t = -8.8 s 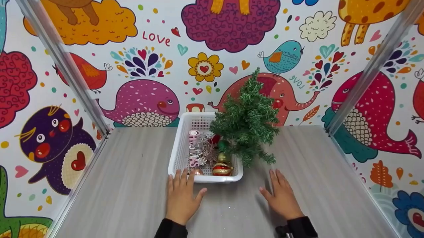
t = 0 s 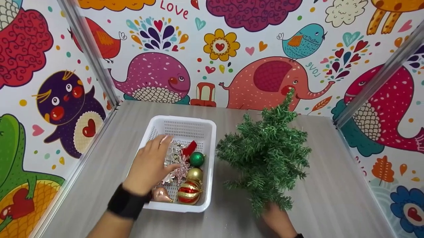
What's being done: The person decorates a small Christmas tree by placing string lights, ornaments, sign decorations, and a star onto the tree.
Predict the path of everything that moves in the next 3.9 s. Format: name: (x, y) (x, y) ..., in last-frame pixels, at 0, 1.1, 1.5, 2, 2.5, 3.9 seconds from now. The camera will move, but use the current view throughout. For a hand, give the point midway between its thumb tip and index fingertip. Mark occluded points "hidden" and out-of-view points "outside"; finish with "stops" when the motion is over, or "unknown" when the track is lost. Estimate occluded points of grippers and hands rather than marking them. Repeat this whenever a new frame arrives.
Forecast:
clear string lights: (174, 152) (176, 153) (177, 152) (177, 146) (182, 135) (250, 224)
left hand: (176, 156) (179, 163) (176, 161) (173, 151) (176, 142) (244, 229)

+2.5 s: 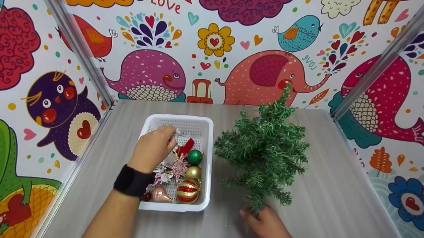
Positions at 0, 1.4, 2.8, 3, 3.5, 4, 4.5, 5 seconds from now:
clear string lights: (179, 134) (250, 221) (256, 220) (256, 220) (267, 214) (269, 212) (270, 215) (262, 221)
left hand: (172, 141) (244, 226) (252, 237) (249, 236) (235, 228) (221, 221) (220, 223) (227, 225)
right hand: (241, 214) (244, 219) (257, 219) (259, 220) (273, 214) (287, 214) (295, 211) (283, 215)

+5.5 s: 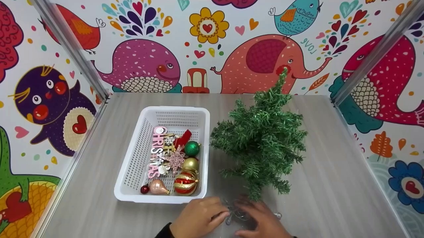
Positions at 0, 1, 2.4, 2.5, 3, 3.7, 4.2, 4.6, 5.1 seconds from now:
clear string lights: (238, 214) (288, 201) (289, 205) (289, 206) (281, 210) (294, 198) (308, 194) (312, 201) (310, 193)
right hand: (237, 220) (309, 191) (318, 197) (316, 197) (285, 206) (302, 195) (348, 188) (369, 194) (362, 200)

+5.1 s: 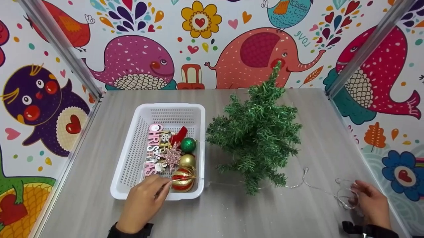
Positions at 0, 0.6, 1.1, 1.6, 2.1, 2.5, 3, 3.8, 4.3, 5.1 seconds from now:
clear string lights: (306, 184) (317, 190) (310, 187) (317, 189) (320, 189) (320, 190) (320, 191) (330, 192) (331, 193) (311, 167)
left hand: (172, 187) (214, 197) (235, 196) (223, 170) (213, 145) (206, 135) (210, 145) (227, 167) (273, 184) (249, 179)
right hand: (356, 190) (286, 194) (249, 211) (275, 196) (260, 191) (248, 196) (262, 196) (279, 178) (275, 186) (335, 165)

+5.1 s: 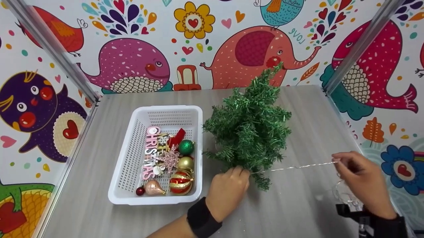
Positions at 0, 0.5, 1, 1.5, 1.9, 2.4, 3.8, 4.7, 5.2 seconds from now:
clear string lights: (308, 165) (306, 161) (309, 147) (304, 152) (300, 142) (296, 151) (295, 150) (298, 98) (284, 81)
left hand: (246, 179) (231, 174) (223, 172) (232, 174) (190, 120) (227, 84) (244, 90) stops
right hand: (333, 162) (333, 157) (340, 147) (319, 117) (299, 104) (277, 101) (290, 100) (324, 105) (283, 68)

